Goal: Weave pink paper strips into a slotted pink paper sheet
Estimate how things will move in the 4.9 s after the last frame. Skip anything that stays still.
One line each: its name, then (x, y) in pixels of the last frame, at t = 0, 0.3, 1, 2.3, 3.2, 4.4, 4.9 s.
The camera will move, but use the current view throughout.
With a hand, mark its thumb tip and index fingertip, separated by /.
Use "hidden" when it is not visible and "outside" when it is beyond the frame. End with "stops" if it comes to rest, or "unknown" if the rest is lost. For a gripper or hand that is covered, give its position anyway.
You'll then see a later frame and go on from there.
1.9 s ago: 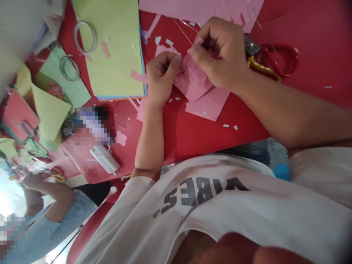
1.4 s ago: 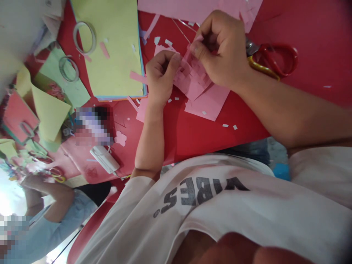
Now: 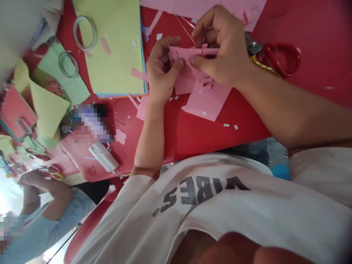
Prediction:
slotted pink paper sheet with woven strips: (191, 72) (196, 75) (197, 72) (197, 76) (186, 61) (189, 62) (188, 64)
narrow pink paper strip: (208, 52) (208, 52) (195, 49) (192, 52) (199, 27) (207, 35) (208, 36)
left hand: (184, 62)/(178, 42) (187, 66)/(180, 39) (191, 66)/(183, 43) (191, 67)/(193, 52) (169, 44)/(172, 48) (174, 48)/(177, 51) (177, 51)/(180, 53)
right hand: (193, 64)/(195, 38) (195, 57)/(192, 48) (202, 47)/(194, 43) (203, 54)/(198, 54) (206, 27)/(205, 27) (196, 57)/(196, 53) (195, 60)/(190, 45)

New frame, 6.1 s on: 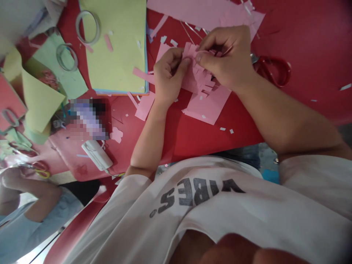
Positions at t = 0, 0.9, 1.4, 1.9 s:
slotted pink paper sheet with woven strips: (197, 75) (196, 96) (185, 121) (144, 105)
left hand: (187, 59)/(189, 55) (183, 74)/(182, 82) (183, 99)/(180, 100) (115, 78)/(125, 88)

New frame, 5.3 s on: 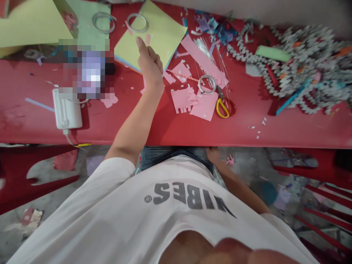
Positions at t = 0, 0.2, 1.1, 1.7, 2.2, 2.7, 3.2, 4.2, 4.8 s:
thin white tape roll: (207, 84) (207, 84) (206, 83) (214, 74) (210, 70) (211, 67) (209, 69) (205, 74) (207, 75)
left hand: (132, 37)/(150, 61) (128, 36)/(144, 60) (144, 28)/(158, 48) (197, 70)/(195, 70) (201, 71)/(198, 78) (198, 72)/(199, 77) (195, 69)/(194, 76) (206, 83)/(201, 68) (206, 80)/(205, 71)
right hand: (197, 150)/(198, 143) (200, 153)/(202, 148) (213, 86)/(211, 82) (211, 86)/(211, 85) (207, 84)/(205, 87) (204, 84)/(205, 85) (204, 84)/(202, 87) (202, 88)/(202, 89) (202, 88)/(200, 89)

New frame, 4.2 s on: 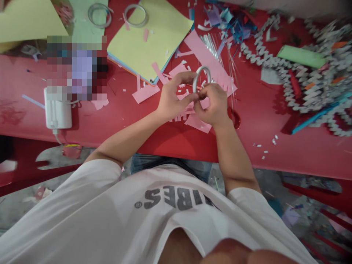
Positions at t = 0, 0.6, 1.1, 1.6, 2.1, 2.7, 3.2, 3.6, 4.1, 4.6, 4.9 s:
thin white tape roll: (202, 83) (205, 83) (209, 84) (207, 84) (226, 75) (222, 87) stops
small piece of white tape: hidden hidden hidden hidden (167, 65) (193, 76) (208, 85) (208, 87) (212, 82) (210, 74) (209, 74)
left hand: (200, 95)/(195, 76) (200, 92)/(200, 80) (200, 94)/(202, 77) (193, 91)/(193, 92) (174, 66)/(175, 75) (188, 88)/(193, 76) (196, 99)/(207, 86) (196, 100)/(205, 88) (204, 103)/(213, 85) (198, 89)/(206, 75) (193, 85)/(206, 75)
right hand: (197, 99)/(197, 100) (198, 98)/(196, 98) (200, 94)/(200, 96) (196, 96)/(201, 102) (209, 89)/(211, 98) (206, 89)/(209, 85) (207, 93)/(214, 96) (206, 94)/(215, 99) (208, 94)/(214, 101) (212, 89)/(217, 94) (225, 77)/(226, 76)

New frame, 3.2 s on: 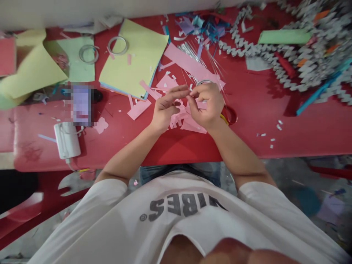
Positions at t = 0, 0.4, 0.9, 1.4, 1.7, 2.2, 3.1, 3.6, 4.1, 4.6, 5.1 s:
small piece of white tape: (189, 92) (189, 94) (192, 89) (187, 83) (187, 83) (190, 87) (185, 97) (189, 91) (191, 90) (189, 94) (186, 95)
left hand: (181, 107)/(188, 93) (182, 108)/(187, 95) (189, 110)/(192, 92) (179, 99)/(185, 84) (174, 97)/(185, 84) (181, 102)/(192, 87) (181, 105)/(183, 100) (174, 97)/(187, 90) (175, 97)/(190, 91) (181, 105)/(187, 95) (177, 105)/(184, 96)
right hand: (190, 99)/(197, 101) (189, 101)/(199, 103) (192, 99)/(200, 104) (195, 94)/(201, 97) (205, 80)/(207, 79) (191, 97)/(189, 92) (185, 100)/(191, 96) (191, 96)/(191, 93) (194, 96)/(193, 94) (192, 94)/(193, 95) (188, 95)/(187, 99)

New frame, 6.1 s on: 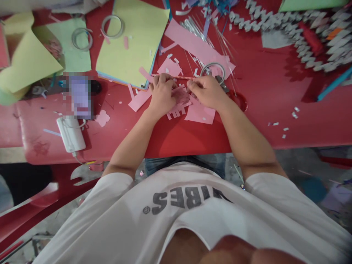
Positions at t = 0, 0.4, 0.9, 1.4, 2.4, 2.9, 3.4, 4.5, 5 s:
slotted pink paper sheet with woven strips: (180, 101) (180, 101) (180, 97) (180, 92) (185, 95) (186, 97) (188, 96) (182, 97) (183, 100)
left hand: (183, 96)/(177, 92) (183, 89)/(177, 89) (179, 82)/(175, 85) (178, 83)/(176, 79) (182, 86)/(182, 85) (183, 82)/(180, 85) (186, 85)/(183, 77) (186, 86)/(184, 77) (185, 89)/(186, 81)

